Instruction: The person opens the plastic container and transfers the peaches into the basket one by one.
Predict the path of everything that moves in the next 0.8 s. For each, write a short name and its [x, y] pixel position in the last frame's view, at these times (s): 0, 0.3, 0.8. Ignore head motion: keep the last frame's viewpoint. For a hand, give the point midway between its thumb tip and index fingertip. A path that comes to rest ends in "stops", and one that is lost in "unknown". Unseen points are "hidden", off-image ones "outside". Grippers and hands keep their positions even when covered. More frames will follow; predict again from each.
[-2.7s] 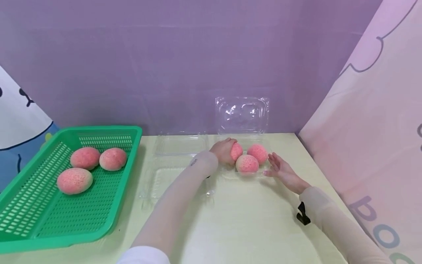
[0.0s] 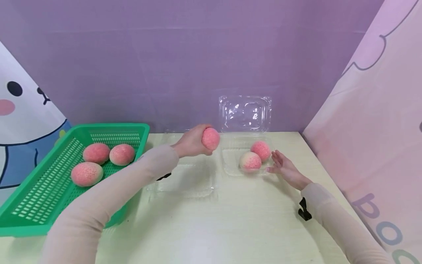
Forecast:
pink peach: [210, 139] [198, 139] [175, 136]
left hand: [212, 141] [199, 141] [177, 137]

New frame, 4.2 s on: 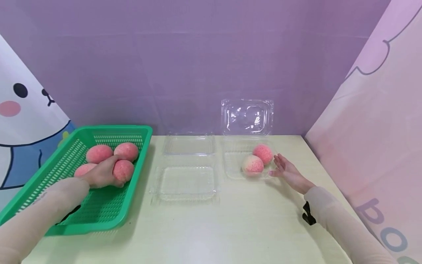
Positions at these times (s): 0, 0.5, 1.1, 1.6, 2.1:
left hand: [125, 172] [123, 171] [123, 170] [121, 168] [112, 155]

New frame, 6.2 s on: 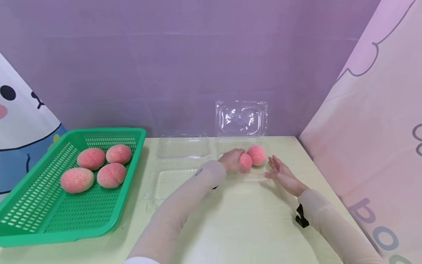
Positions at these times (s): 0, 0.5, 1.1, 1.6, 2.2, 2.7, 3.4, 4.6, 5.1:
pink and cream peach: [244, 162] [242, 162] [243, 163] [245, 160] [241, 155] [233, 153] [226, 154] [174, 149] [147, 153]
left hand: [246, 161] [243, 161] [243, 161] [245, 161] [242, 157] [233, 156] [226, 156] [176, 150] [150, 153]

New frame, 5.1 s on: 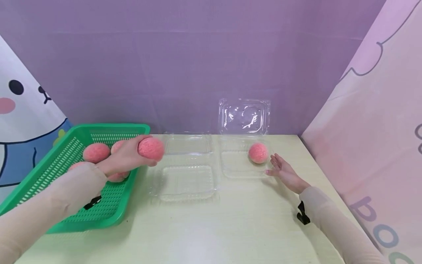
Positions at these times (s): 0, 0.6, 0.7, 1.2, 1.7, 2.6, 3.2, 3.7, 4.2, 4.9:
pink and cream peach: [151, 149] [132, 154] [131, 156] [111, 158] [92, 169] [78, 192] [81, 192] [80, 194] stops
left hand: [153, 148] [136, 154] [133, 155] [116, 158] [94, 167] [80, 189] [84, 190] [80, 193] [77, 195] [77, 195]

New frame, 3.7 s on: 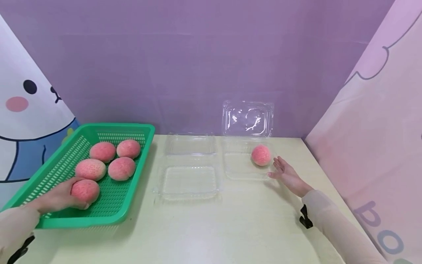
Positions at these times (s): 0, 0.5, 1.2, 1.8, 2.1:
left hand: [85, 190] [83, 192] [82, 193] [76, 183] [81, 167]

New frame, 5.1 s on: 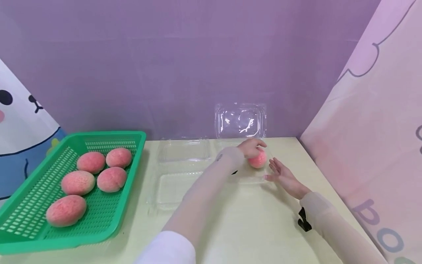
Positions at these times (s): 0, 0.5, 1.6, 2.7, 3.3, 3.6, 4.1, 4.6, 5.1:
pink peach: [257, 158] [258, 160] [264, 165] [265, 161] [264, 156] [260, 154] [250, 154] [238, 155] [222, 152]
left hand: [261, 149] [261, 157] [267, 167] [267, 164] [263, 158] [259, 156] [250, 155] [237, 157] [222, 154]

